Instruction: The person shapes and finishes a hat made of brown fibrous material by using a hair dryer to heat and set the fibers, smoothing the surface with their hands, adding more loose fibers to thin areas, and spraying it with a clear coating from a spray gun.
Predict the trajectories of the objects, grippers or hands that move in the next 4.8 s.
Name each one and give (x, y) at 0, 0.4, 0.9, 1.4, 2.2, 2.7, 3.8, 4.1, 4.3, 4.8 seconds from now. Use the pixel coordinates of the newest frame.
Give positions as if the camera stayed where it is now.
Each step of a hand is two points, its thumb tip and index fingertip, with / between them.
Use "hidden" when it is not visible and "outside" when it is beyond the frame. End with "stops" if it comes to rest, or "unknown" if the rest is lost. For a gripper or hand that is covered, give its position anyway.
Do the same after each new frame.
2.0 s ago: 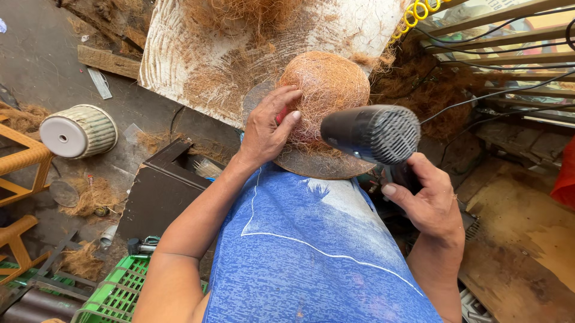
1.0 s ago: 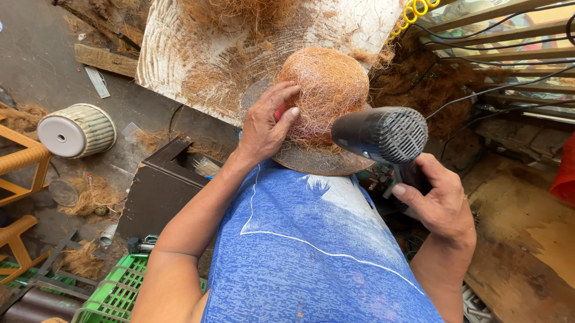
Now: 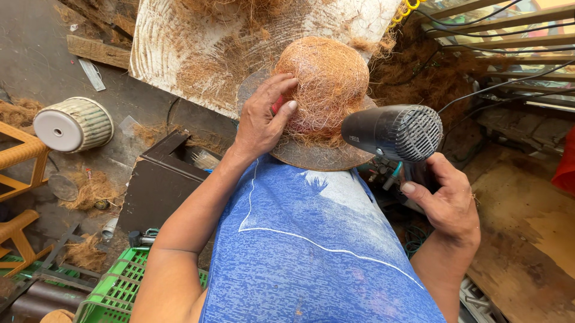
black hair dryer: (399, 137) (377, 127) (405, 119) (403, 137) (390, 124) (388, 109) (368, 116) (365, 117) (370, 118) (372, 134)
brown fiber hat on brimmed mold: (316, 98) (315, 96) (314, 96) (316, 96) (314, 96) (310, 96) (307, 95) (305, 94) (308, 94) (313, 95)
left hand: (293, 102)/(296, 82) (294, 101)/(296, 79) (292, 102)/(295, 80) (293, 101)/(296, 80) (293, 100)/(296, 79) (288, 98)/(296, 79) (281, 94)/(296, 77) stops
right hand: (406, 185)/(409, 161) (380, 176)/(385, 151) (404, 170)/(409, 149) (410, 183)/(413, 155) (390, 170)/(396, 149) (384, 160)/(389, 139) (373, 162)/(379, 137) (364, 167)/(370, 142) (375, 162)/(382, 139) (378, 175)/(385, 149)

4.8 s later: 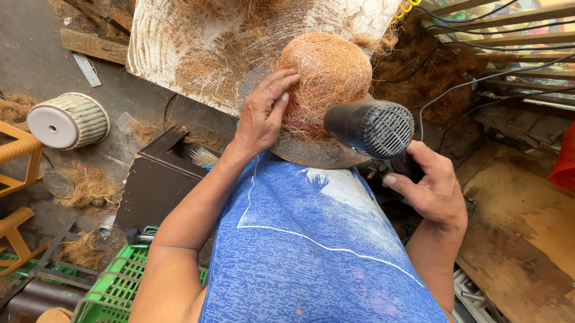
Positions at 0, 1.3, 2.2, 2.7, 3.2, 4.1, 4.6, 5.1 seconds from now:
black hair dryer: (376, 133) (333, 90) (392, 113) (412, 101) (574, 29) hidden hidden outside
brown fiber hat on brimmed mold: (316, 93) (309, 116) (322, 83) (324, 85) (334, 88) (342, 103) (351, 104) (351, 104)
left hand: (285, 94)/(298, 76) (298, 81)/(304, 65) (303, 83)/(304, 62) (306, 81)/(305, 59) (306, 81)/(305, 58) (332, 103)/(328, 73) (326, 54)/(314, 56) outside
right hand: (382, 174)/(389, 147) (344, 143)/(353, 114) (408, 161)/(409, 133) (438, 152)/(421, 126) (522, 105)/(518, 66) unknown

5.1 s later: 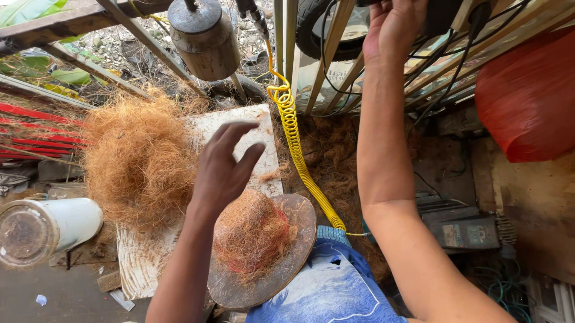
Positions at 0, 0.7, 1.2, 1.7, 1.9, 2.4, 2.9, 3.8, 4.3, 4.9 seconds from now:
black hair dryer: (437, 14) (350, 18) hidden hidden hidden hidden hidden hidden hidden hidden
brown fiber hat on brimmed mold: (257, 244) (257, 244) (257, 244) (233, 254) (233, 252) (222, 255) (235, 254) (233, 248) (234, 243) (229, 237)
left hand: (262, 143)/(258, 127) (268, 190)/(268, 164) (159, 283)/(152, 249) (241, 282)/(190, 252) (249, 282)/(190, 247) (204, 311)/(161, 290) (225, 298)/(186, 284) (213, 290)/(183, 276) (206, 286)/(172, 273) (196, 283)/(162, 271)
right hand: outside (360, 7)/(351, 3) (289, 131)/(270, 125) (222, 285)/(197, 255) (224, 289)/(196, 257) (214, 281)/(185, 253) (175, 245)/(186, 230) (217, 283)/(194, 250) (217, 277)/(193, 255) (214, 275)/(195, 265)

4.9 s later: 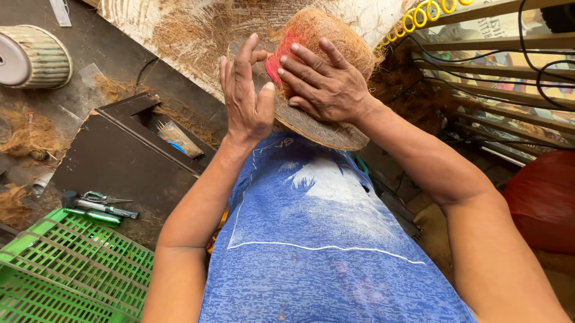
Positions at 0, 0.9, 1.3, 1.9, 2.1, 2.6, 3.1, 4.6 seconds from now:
brown fiber hat on brimmed mold: (313, 76) (311, 61) (311, 60) (303, 67) (300, 67) (292, 81) (289, 84) (294, 133)
left hand: (271, 91)/(253, 38) (258, 73)/(244, 25) (247, 73)/(235, 25) (242, 77)/(234, 31) (247, 74)/(231, 24) (263, 83)/(249, 34) (253, 90)/(239, 50) (311, 141)/(297, 88)
right hand: (287, 100)/(279, 70) (342, 78)/(348, 20) (359, 58)/(360, 4) (299, 86)/(286, 52) (294, 87)/(276, 58) (294, 61)/(285, 19) (323, 37)/outside (314, 145)/(323, 137)

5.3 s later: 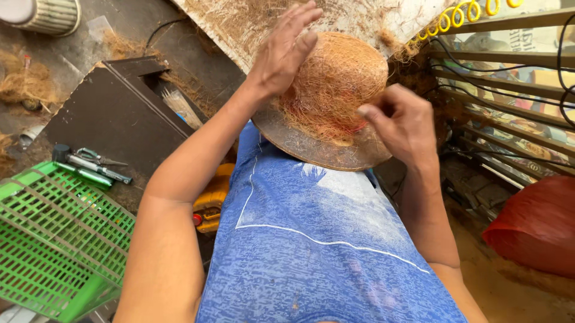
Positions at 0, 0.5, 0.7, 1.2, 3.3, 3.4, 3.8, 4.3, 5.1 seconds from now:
brown fiber hat on brimmed mold: (329, 97) (347, 98) (355, 97) (361, 87) (384, 55) stops
tuft of loose brown fibers: hidden hidden hidden hidden outside outside outside outside (397, 99)
left hand: (310, 36)/(321, 10) (318, 46)/(325, 26) (315, 49)/(316, 26) (313, 51)/(310, 23) unknown
right hand: (356, 109)/(373, 111) (345, 105)/(360, 58) (345, 107)/(359, 58) (362, 109)/(373, 46) outside outside outside outside (415, 112)/(416, 105)

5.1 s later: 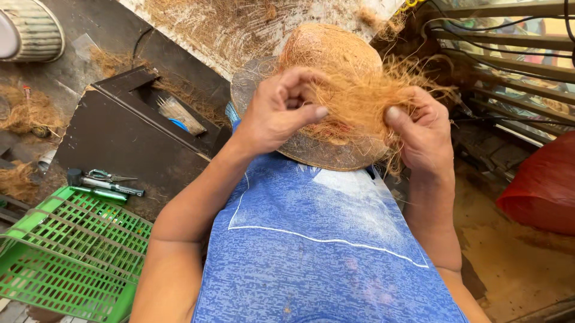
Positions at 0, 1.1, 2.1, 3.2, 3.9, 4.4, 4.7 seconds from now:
brown fiber hat on brimmed mold: (319, 76) (316, 94) (307, 101) (287, 106) (273, 105) (260, 106) (268, 101)
tuft of loose brown fibers: (364, 100) (439, 84) (375, 121) (397, 95) (341, 128) (314, 116) (315, 123)
left hand: (322, 112)/(325, 77) (288, 164)/(322, 145) (291, 104)/(293, 97) (265, 105)/(259, 87) (260, 90)/(250, 34) (293, 131)/(290, 106) (291, 120)/(282, 111)
right hand: (387, 108)/(388, 100) (438, 97)/(449, 65) (389, 122)/(397, 107) (406, 105)/(409, 89) (352, 122)/(350, 117) (327, 104)/(336, 91) (330, 125)/(338, 94)

